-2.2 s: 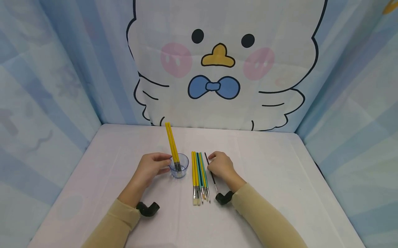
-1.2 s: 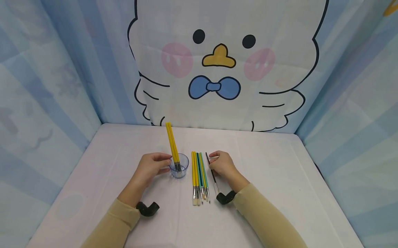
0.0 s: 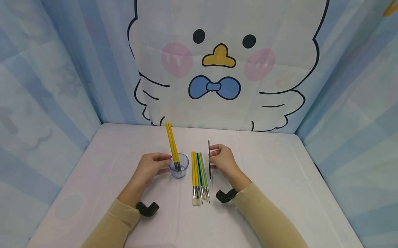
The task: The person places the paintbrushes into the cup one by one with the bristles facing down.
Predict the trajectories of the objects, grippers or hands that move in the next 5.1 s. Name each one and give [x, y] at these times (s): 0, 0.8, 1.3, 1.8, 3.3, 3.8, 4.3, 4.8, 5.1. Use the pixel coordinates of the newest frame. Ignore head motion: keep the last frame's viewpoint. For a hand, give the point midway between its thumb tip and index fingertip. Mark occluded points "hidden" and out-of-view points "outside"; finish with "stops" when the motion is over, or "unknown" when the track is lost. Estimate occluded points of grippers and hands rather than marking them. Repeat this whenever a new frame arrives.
thin black paintbrush: [210, 165] [202, 150] [196, 143] [189, 142] [178, 151] stops
right hand: [210, 153] [204, 140] [199, 133] [192, 132] [179, 143] [181, 144] [188, 143] [194, 146] [199, 148]

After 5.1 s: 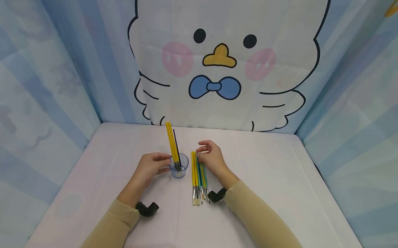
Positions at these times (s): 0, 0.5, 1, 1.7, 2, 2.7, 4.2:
right hand: [199, 148] [204, 154] [206, 161] [204, 164] [205, 164] stops

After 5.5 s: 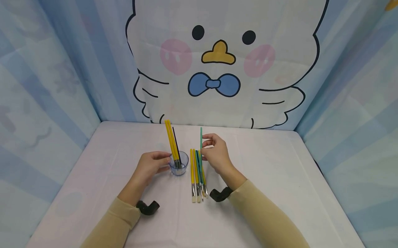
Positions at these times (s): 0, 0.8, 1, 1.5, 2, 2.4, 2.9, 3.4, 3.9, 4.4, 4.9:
mint green paintbrush: [201, 155] [196, 142] [196, 140] [192, 138] [187, 141] [183, 144] [180, 145] stops
right hand: [202, 142] [201, 130] [201, 128] [197, 126] [190, 129] [185, 133] [181, 135] [180, 136] [180, 137] [184, 138] [189, 139]

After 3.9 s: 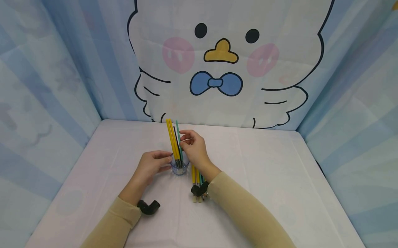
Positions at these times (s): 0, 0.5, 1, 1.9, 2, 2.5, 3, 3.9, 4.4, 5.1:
right hand: [181, 136] [185, 137] [190, 138] [200, 144] [201, 145] [203, 149] [204, 156] [206, 160] stops

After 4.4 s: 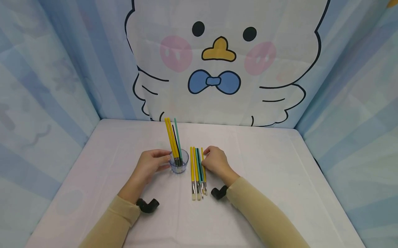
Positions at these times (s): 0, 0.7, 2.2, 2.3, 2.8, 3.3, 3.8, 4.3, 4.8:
thin yellow paintbrush: [205, 171] [206, 171] [206, 171] [207, 171] [208, 170] [209, 168] [211, 160] [210, 153] [205, 147]
right hand: [205, 158] [206, 158] [205, 159] [205, 159] [205, 158] [206, 155] [210, 148] [211, 140] [207, 134]

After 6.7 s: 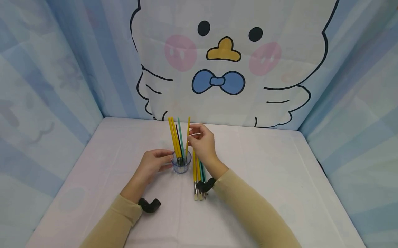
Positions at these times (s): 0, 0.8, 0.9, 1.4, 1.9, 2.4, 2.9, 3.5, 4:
right hand: [189, 131] [185, 133] [185, 133] [188, 134] [194, 136] [199, 138] [203, 141] [204, 150] [205, 158]

